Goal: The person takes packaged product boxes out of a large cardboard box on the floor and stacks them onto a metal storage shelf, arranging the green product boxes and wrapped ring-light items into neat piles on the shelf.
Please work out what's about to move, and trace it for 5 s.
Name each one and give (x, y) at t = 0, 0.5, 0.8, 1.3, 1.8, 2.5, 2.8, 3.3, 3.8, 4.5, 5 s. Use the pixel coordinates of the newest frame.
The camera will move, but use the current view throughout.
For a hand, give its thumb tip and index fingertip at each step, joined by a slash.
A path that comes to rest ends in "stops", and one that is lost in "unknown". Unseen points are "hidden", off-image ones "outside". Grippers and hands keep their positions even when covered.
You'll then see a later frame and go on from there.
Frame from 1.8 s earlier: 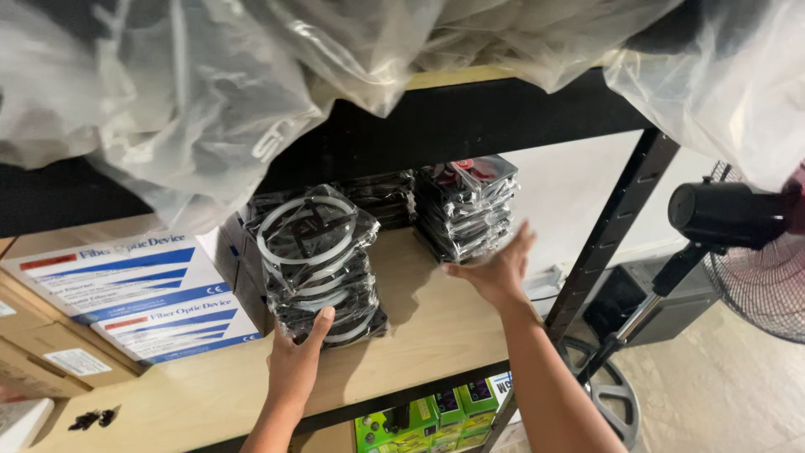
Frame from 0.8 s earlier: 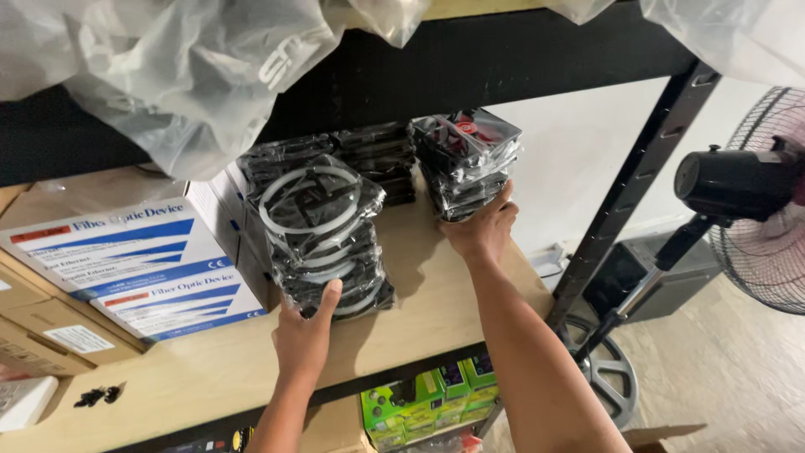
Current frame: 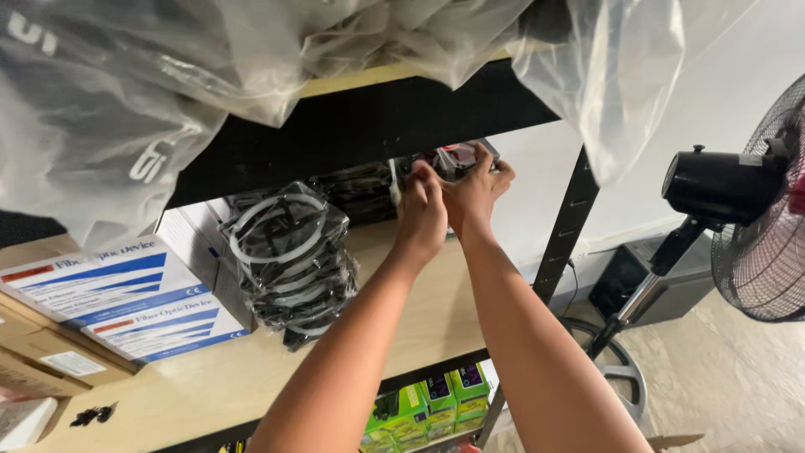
stack of plastic-wrapped black and red fans: (447, 174) (442, 191) (436, 186) (429, 192) (428, 188) (434, 192) (433, 197) (427, 200) hidden hidden (418, 179)
tall stack of wrapped white ring-light fans: (292, 262) (292, 262) (292, 262) (292, 262) (292, 262) (292, 262) (292, 262) (292, 262) (292, 262) (292, 262) (274, 263)
left hand: (431, 174)/(415, 158) (427, 181)/(401, 162) (412, 192)/(393, 157) (415, 204)/(383, 169) (426, 212)/(384, 184) (432, 302)/(403, 270) (433, 305)/(404, 270) (428, 304)/(398, 262) (407, 176)/(417, 156) (436, 175)/(437, 151) (327, 336)/(287, 309)
right hand: (418, 168)/(481, 143) (501, 160)/(515, 182) (450, 166)/(487, 192) (479, 133)/(450, 142) (479, 136)/(439, 145) (474, 164)/(450, 163) (468, 164)/(439, 171) (492, 172)/(470, 163) (421, 198)/(464, 178) (401, 205)/(445, 177) (324, 331)/(343, 257)

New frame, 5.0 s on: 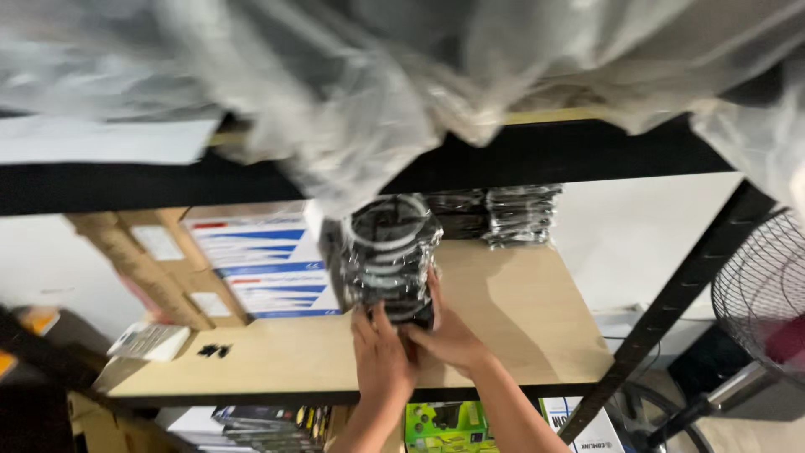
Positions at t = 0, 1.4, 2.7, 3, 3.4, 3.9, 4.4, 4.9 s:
tall stack of wrapped white ring-light fans: (390, 258) (361, 235) (367, 239) (373, 241) (371, 233) (372, 232) (373, 235) hidden
left hand: (407, 335)/(377, 302) (399, 305)/(388, 255) (369, 292)/(388, 253) (385, 323)/(378, 282) (391, 318)/(380, 283) (394, 311)/(388, 274) (472, 397)/(466, 342) outside/(522, 437)
right hand: (406, 330)/(433, 266) (386, 252)/(385, 221) (404, 271)/(405, 205) (399, 295)/(424, 245) (400, 280)/(416, 252) (392, 298)/(390, 250) (490, 392)/(474, 348) outside/(538, 440)

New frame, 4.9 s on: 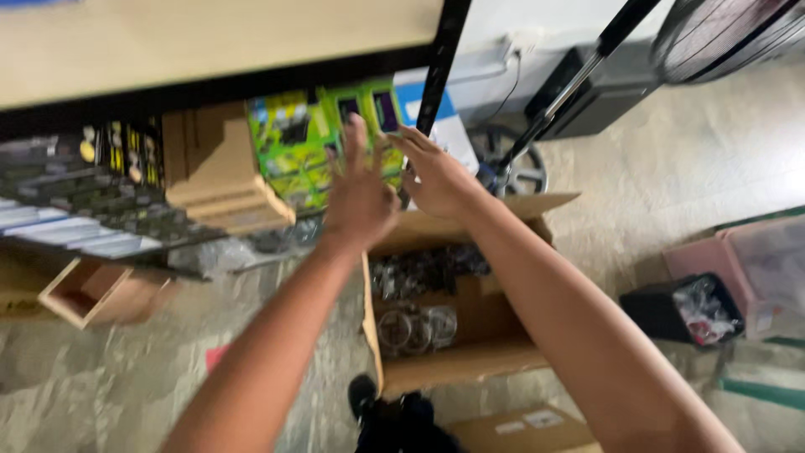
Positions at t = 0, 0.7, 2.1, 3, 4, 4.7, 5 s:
short stack of wrapped white ring-light fans: (435, 327) (435, 327) (435, 327) (435, 319) (445, 264) (320, 60) outside
left hand: (387, 191)/(374, 132) (427, 271)/(416, 226) (392, 340)/(390, 341) (429, 324)/(424, 327) (428, 264)/(412, 254) (259, 29)/(232, 49) outside
right hand: (404, 175)/(391, 135) (429, 250)/(420, 237) (398, 344)/(415, 321) (444, 326)/(443, 335) (449, 260)/(449, 230) (341, 55)/(344, 31) outside

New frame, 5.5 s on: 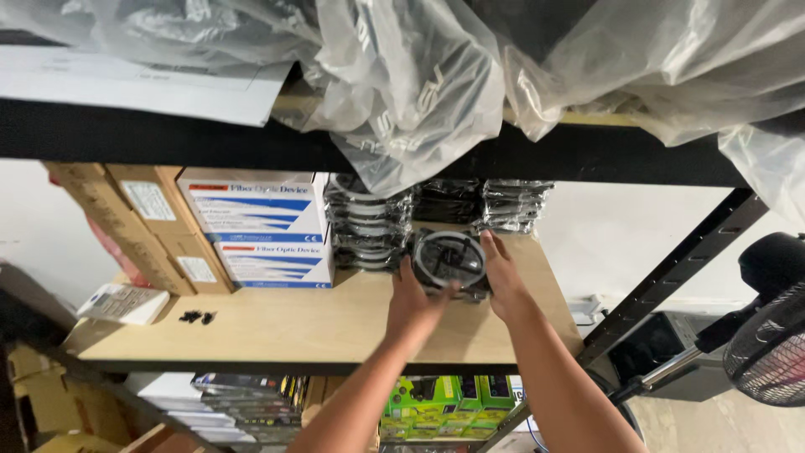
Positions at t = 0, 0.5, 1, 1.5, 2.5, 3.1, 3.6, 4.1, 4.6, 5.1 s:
short stack of wrapped white ring-light fans: (449, 263) (445, 241) (442, 233) (442, 232) (446, 253) stops
left hand: (459, 290)/(401, 257) (440, 285)/(402, 250) (450, 303)/(426, 265) (442, 308)/(424, 277) (364, 237)/(360, 229) (400, 214)/(413, 212) (369, 257)/(379, 218) (367, 256)/(378, 246) (369, 243)/(372, 223) (422, 232)/(408, 193)
right hand: (483, 237)/(485, 230) (443, 272)/(457, 223) (442, 262)/(464, 213) (433, 257)/(464, 216) (401, 178)/(389, 196) (480, 178)/(459, 183) (486, 186)/(483, 206) (484, 208)/(499, 220) (442, 213)/(446, 176) (466, 207)/(469, 174)

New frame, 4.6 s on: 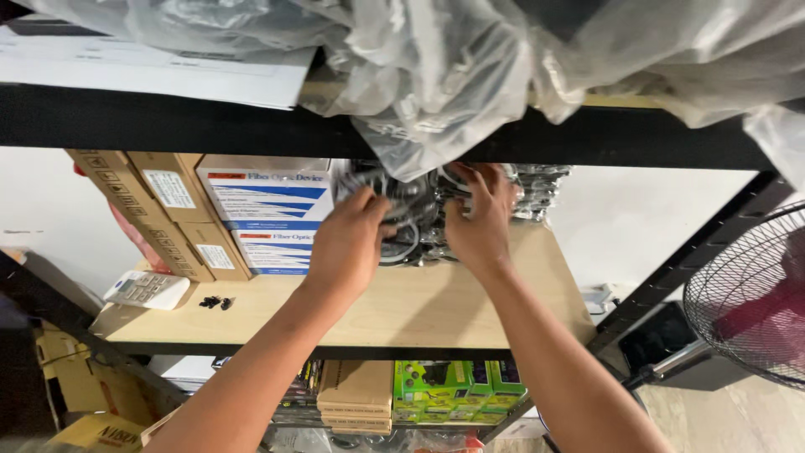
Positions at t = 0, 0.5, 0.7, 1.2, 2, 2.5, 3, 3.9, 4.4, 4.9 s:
tall stack of wrapped white ring-light fans: (387, 224) (384, 229) (381, 236) (382, 240) (376, 226) (376, 226) (386, 233) (381, 227) stops
left hand: (383, 230)/(385, 210) (435, 220)/(421, 181) (391, 266)/(393, 237) (362, 284)/(365, 268) (459, 176)/(451, 148) (460, 158)/(455, 135) (379, 256)/(382, 238) (428, 169)/(438, 146) (361, 229)/(372, 206) (367, 243)/(375, 226)
right hand: (455, 201)/(458, 163) (478, 195)/(481, 162) (466, 211)/(477, 159) (466, 195)/(478, 161) (502, 191)/(519, 144) (483, 186)/(492, 167) (477, 190)/(488, 169) (483, 169)/(480, 154) (457, 201)/(458, 174) (465, 196)/(457, 175)

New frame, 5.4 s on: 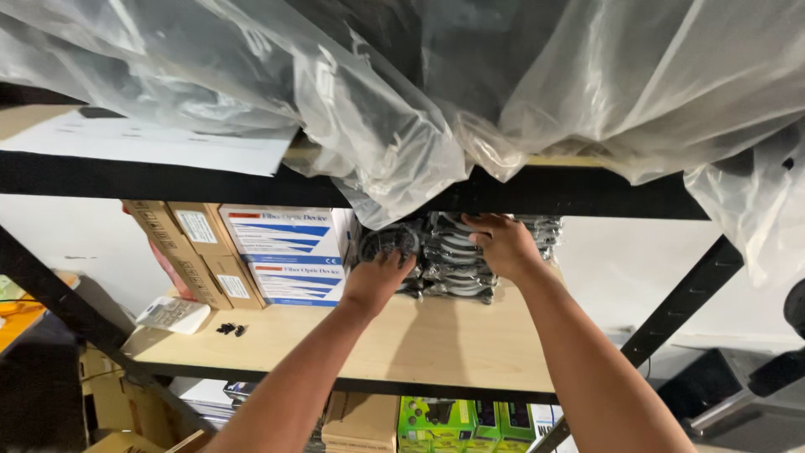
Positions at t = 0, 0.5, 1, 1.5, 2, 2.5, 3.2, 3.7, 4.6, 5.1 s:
left hand: (390, 279)/(412, 254) (391, 268)/(411, 250) (442, 242)/(452, 215) (380, 258)/(383, 240) (393, 272)/(384, 241) (409, 261)/(396, 219) (369, 257)/(386, 230) (385, 253)/(403, 227) (443, 257)/(460, 244) (399, 246)/(416, 228)
right hand: (470, 236)/(462, 214) (466, 236)/(462, 215) (461, 231)/(449, 223) (465, 249)/(451, 224) (467, 251)/(451, 228) (473, 255)/(456, 230) (460, 264)/(459, 232) (473, 265)/(457, 241) (486, 262)/(467, 248) (445, 246)/(425, 232)

